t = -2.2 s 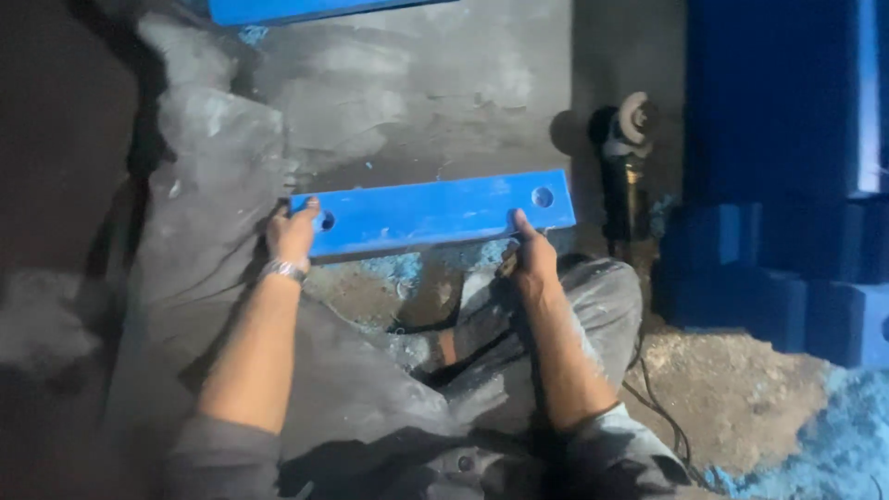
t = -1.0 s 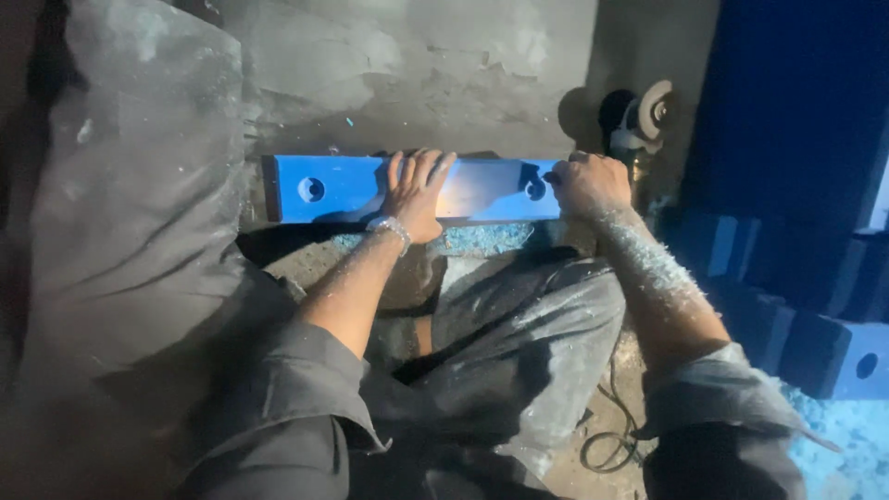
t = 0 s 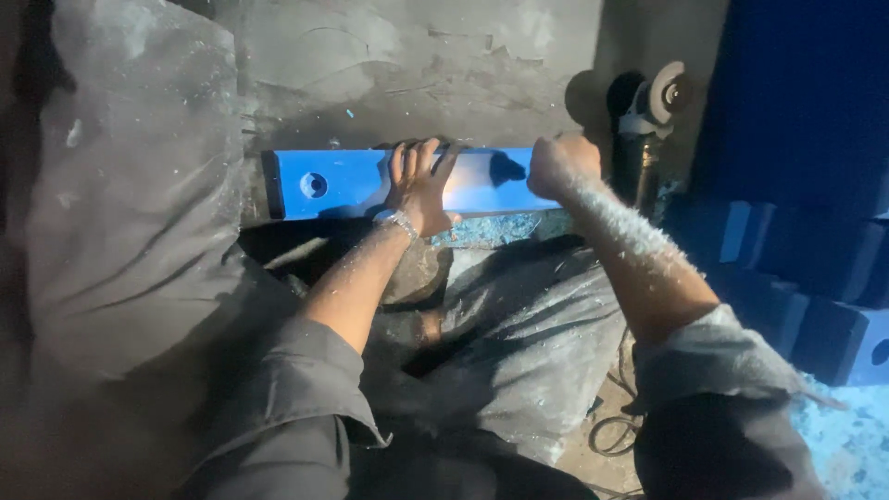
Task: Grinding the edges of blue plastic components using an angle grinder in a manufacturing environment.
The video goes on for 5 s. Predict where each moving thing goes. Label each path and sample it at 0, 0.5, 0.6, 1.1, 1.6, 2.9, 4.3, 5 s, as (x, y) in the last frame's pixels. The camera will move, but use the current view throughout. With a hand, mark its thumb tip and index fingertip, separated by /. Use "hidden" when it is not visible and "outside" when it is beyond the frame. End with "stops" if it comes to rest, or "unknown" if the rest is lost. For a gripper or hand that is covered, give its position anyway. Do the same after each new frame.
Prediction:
blue plastic bar with two holes: (424, 182) (428, 183) (429, 187) (487, 184) (481, 182) (478, 175) (464, 174) (483, 131)
angle grinder: (646, 136) (646, 136) (646, 136) (646, 136) (646, 136) (646, 136) (647, 153) (704, 208)
small deburring knife: (575, 195) (590, 201) (596, 203) (534, 235) (381, 186) (370, 169) (480, 281) (480, 281)
left hand: (455, 221)/(454, 149) (404, 234)/(417, 148) (366, 244)/(357, 144) (405, 223)/(391, 148) (370, 222)/(342, 138) (378, 212)/(357, 140) (380, 227)/(382, 152) (370, 180)/(374, 136)
right hand: (540, 173)/(549, 169) (585, 195)/(588, 196) (596, 205)/(600, 211) (527, 237)/(529, 225) (400, 187)/(397, 174) (387, 174)/(405, 155) (620, 188)/(671, 174) (717, 264)/(681, 240)

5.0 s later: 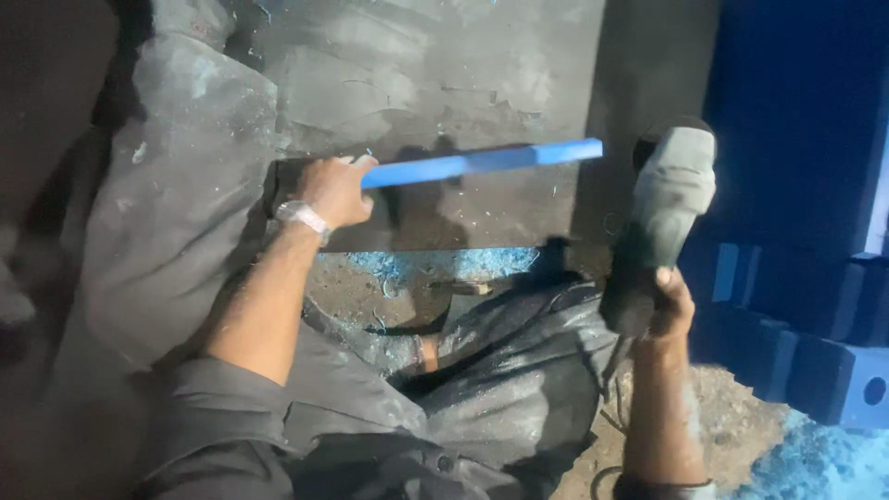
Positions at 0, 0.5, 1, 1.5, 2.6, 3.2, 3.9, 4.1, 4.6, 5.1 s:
blue plastic bar with two holes: (465, 164) (461, 173) (451, 187) (452, 189) (510, 207) (505, 207) (513, 207) (521, 214) (528, 211) (515, 215)
angle grinder: (658, 229) (643, 257) (630, 255) (582, 239) (611, 278) (522, 259) (542, 265) (443, 266) (479, 264) (401, 273)
left hand: (366, 203)/(372, 166) (393, 192)/(388, 172) (391, 201)/(389, 181) (389, 204)/(389, 181) (442, 223)/(446, 201) (399, 225)/(395, 203) (402, 222)/(378, 207) (404, 225)/(398, 207) (396, 230)/(391, 206) (402, 225)/(405, 208)
right hand: (666, 276)/(639, 257) (633, 287)/(635, 273) (607, 272)/(629, 246) (562, 267)/(589, 232) (585, 295)/(612, 267) (500, 292)/(543, 251) (516, 288)/(545, 254) (434, 303)/(465, 249) (459, 295)/(490, 256) (393, 316)/(420, 265)

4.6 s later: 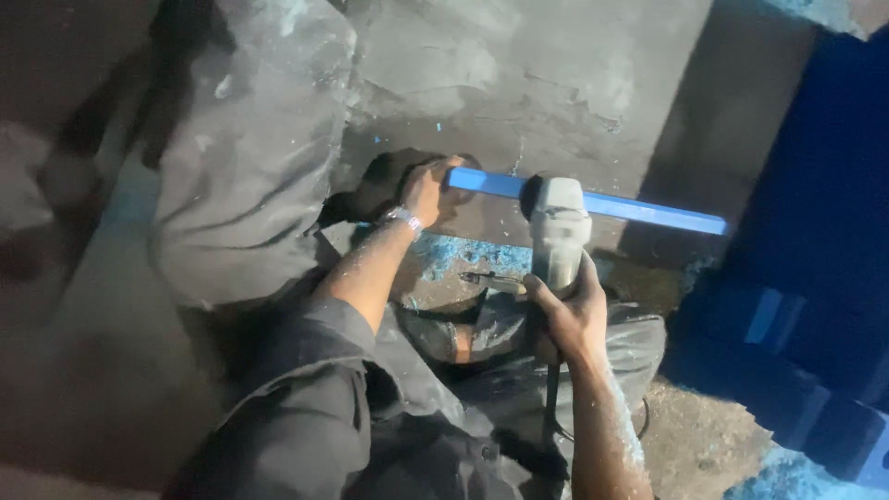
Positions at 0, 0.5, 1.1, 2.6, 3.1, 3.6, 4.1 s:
blue plastic bar with two holes: (586, 201) (592, 207) (584, 204) (678, 155) (807, 240) (770, 251) (773, 259)
angle grinder: (558, 253) (486, 250) (658, 277) (797, 374) (800, 435) (812, 455) (795, 450)
left hand: (443, 196)/(444, 170) (469, 195)/(477, 177) (467, 193)/(470, 175) (561, 136)/(553, 81) (746, 254)/(844, 255) (713, 340)/(821, 298) (758, 361)/(827, 307)
right hand: (530, 280)/(565, 246) (469, 292)/(498, 243) (639, 289)/(652, 270) (769, 384)/(782, 358) (740, 458)/(771, 425) (738, 482)/(777, 445) (730, 484)/(783, 437)

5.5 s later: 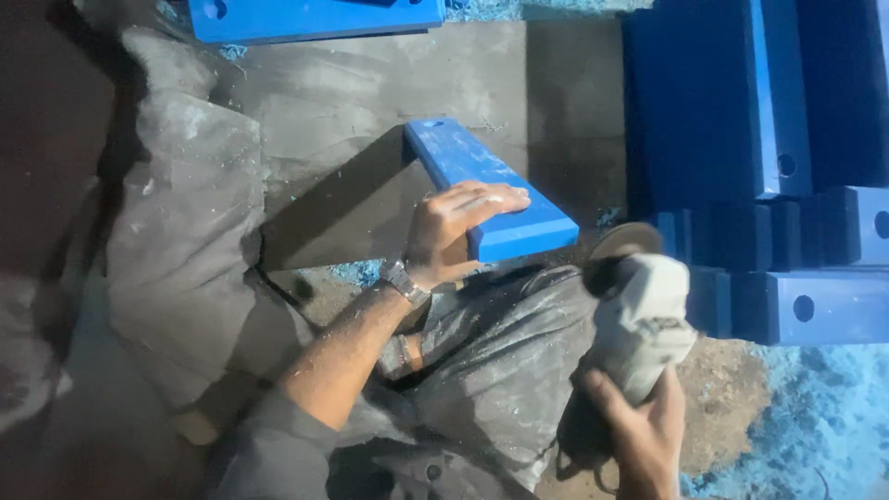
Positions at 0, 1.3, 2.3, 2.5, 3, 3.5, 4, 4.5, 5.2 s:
blue plastic bar with two holes: (479, 183) (492, 184) (469, 203) (437, 218) stops
angle grinder: (635, 340) (693, 352) (675, 303) (652, 301) (604, 260) (588, 247) (528, 255) (598, 251) (496, 251)
left hand: (506, 257)/(524, 205) (519, 233)/(517, 200) (515, 196)/(511, 195) (489, 206)/(488, 203) (441, 236)/(440, 215) (393, 234)/(385, 219) stops
right hand: (600, 375)/(622, 344) (658, 375)/(675, 351) (641, 313)/(662, 298) (628, 315)/(651, 298) (584, 274)/(599, 262) (574, 260)/(587, 243) (517, 276)/(544, 256) (581, 261)/(598, 249) (482, 272)/(508, 251)

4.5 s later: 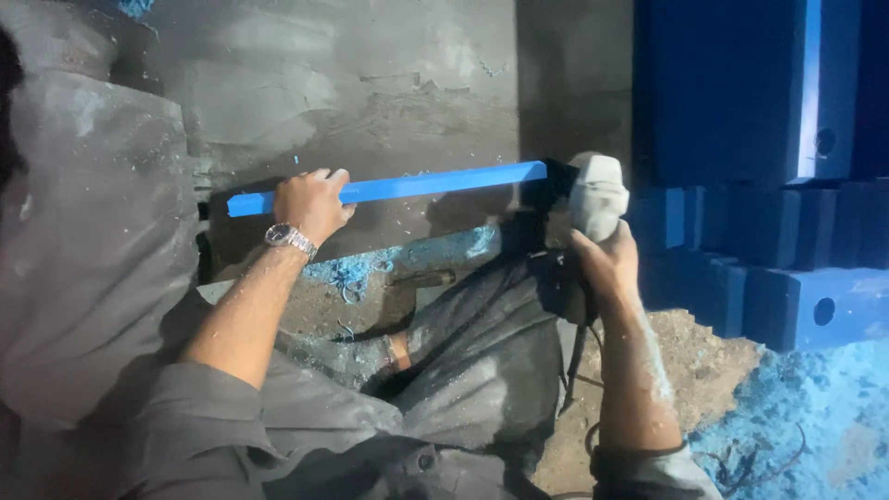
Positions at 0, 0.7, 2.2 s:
blue plastic bar with two holes: (392, 187) (399, 187) (486, 193)
angle grinder: (594, 219) (476, 226) (529, 239)
left hand: (352, 205)/(339, 188) (350, 204)/(344, 187) (377, 220)/(373, 198)
right hand: (575, 233)/(594, 216) (459, 255)/(490, 224) (512, 263)/(535, 238)

